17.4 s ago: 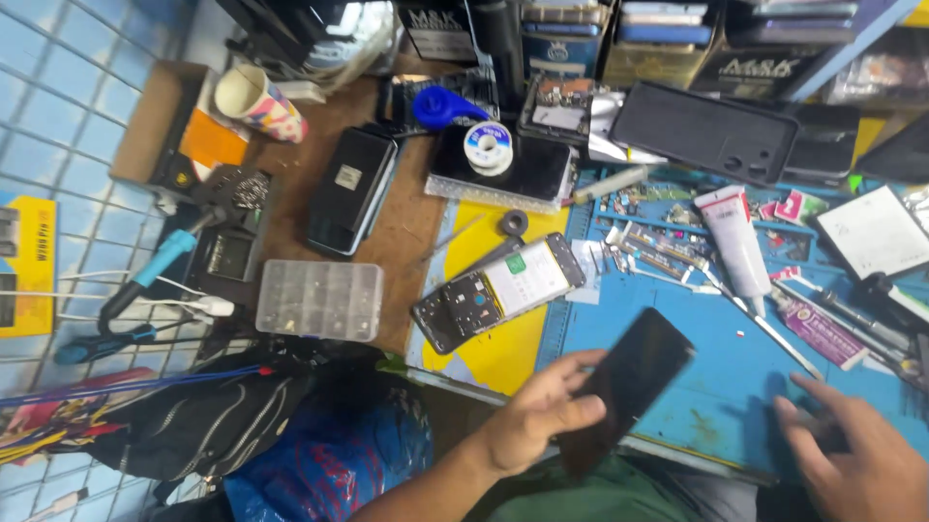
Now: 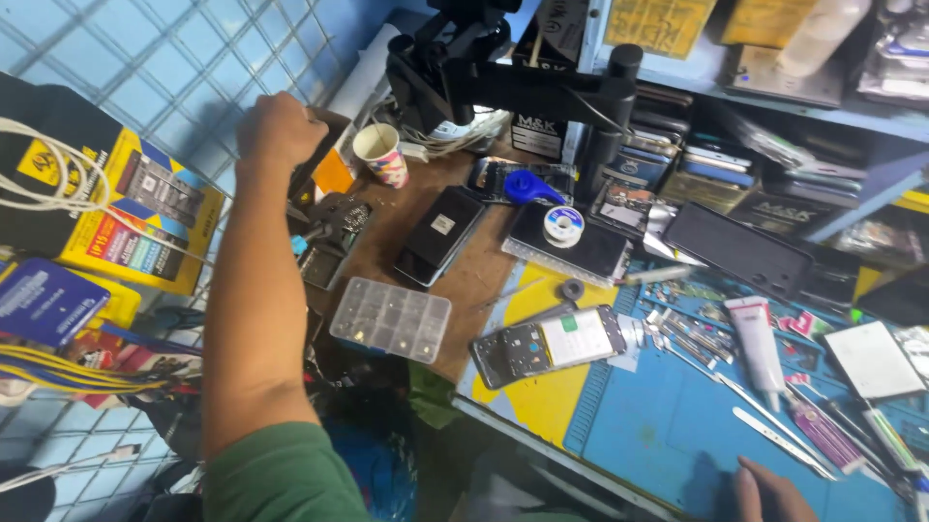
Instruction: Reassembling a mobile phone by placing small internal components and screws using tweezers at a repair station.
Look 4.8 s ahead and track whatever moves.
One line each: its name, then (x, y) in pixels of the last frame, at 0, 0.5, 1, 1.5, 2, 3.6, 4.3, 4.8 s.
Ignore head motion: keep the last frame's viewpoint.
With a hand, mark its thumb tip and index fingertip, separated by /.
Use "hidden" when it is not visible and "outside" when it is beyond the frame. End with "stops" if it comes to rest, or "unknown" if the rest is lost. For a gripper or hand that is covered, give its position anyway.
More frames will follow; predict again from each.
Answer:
left hand: (321, 125)/(300, 137) (620, 402)/(568, 408) outside (485, 506)/(491, 518) (509, 486)/(514, 506) (478, 460)/(466, 473) outside unknown
right hand: (745, 472)/(731, 458) (736, 490)/(729, 477) outside (731, 506)/(730, 501) (662, 467)/(661, 474) outside outside outside

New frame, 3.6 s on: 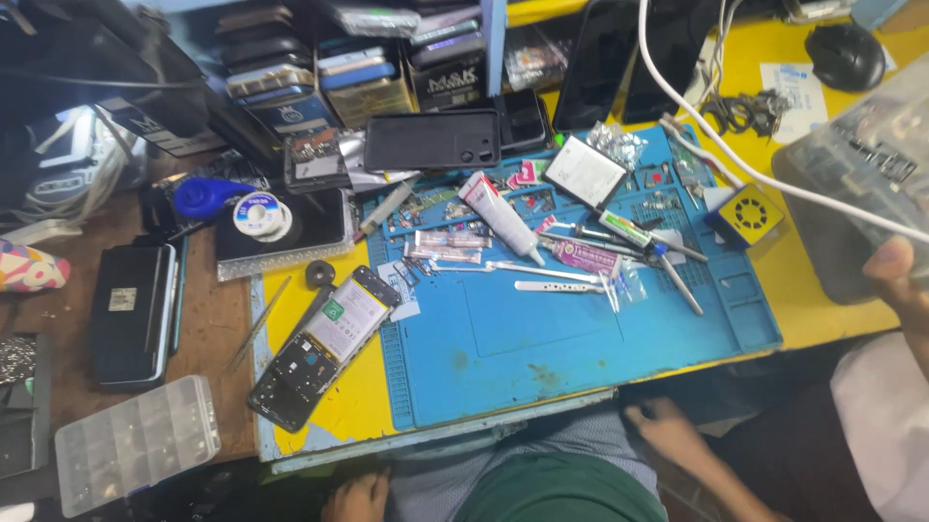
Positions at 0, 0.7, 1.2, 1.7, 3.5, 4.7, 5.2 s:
left hand: (385, 475)/(384, 494) outside unknown
right hand: (874, 245)/(871, 186) (593, 409)/(613, 419) (589, 401)/(604, 388) (669, 301)/(644, 318) unknown

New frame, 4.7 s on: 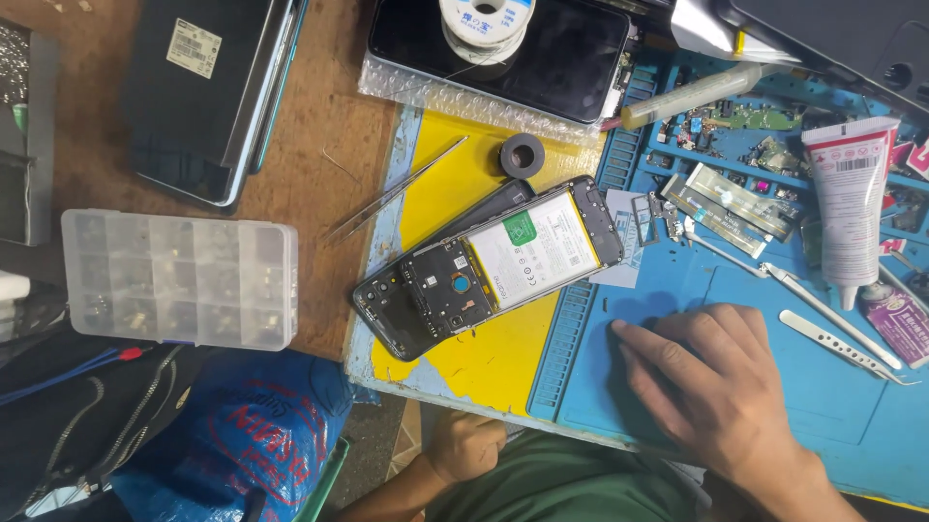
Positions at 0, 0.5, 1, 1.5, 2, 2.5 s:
tiny dark phone component: (605, 304) hidden hidden hidden outside outside
left hand: (491, 424)/(489, 448) (490, 423)/(489, 448) (515, 480)/(527, 501) outside outside outside
right hand: (627, 350)/(621, 325) (603, 310)/(616, 308) (684, 387)/(691, 400) outside outside outside

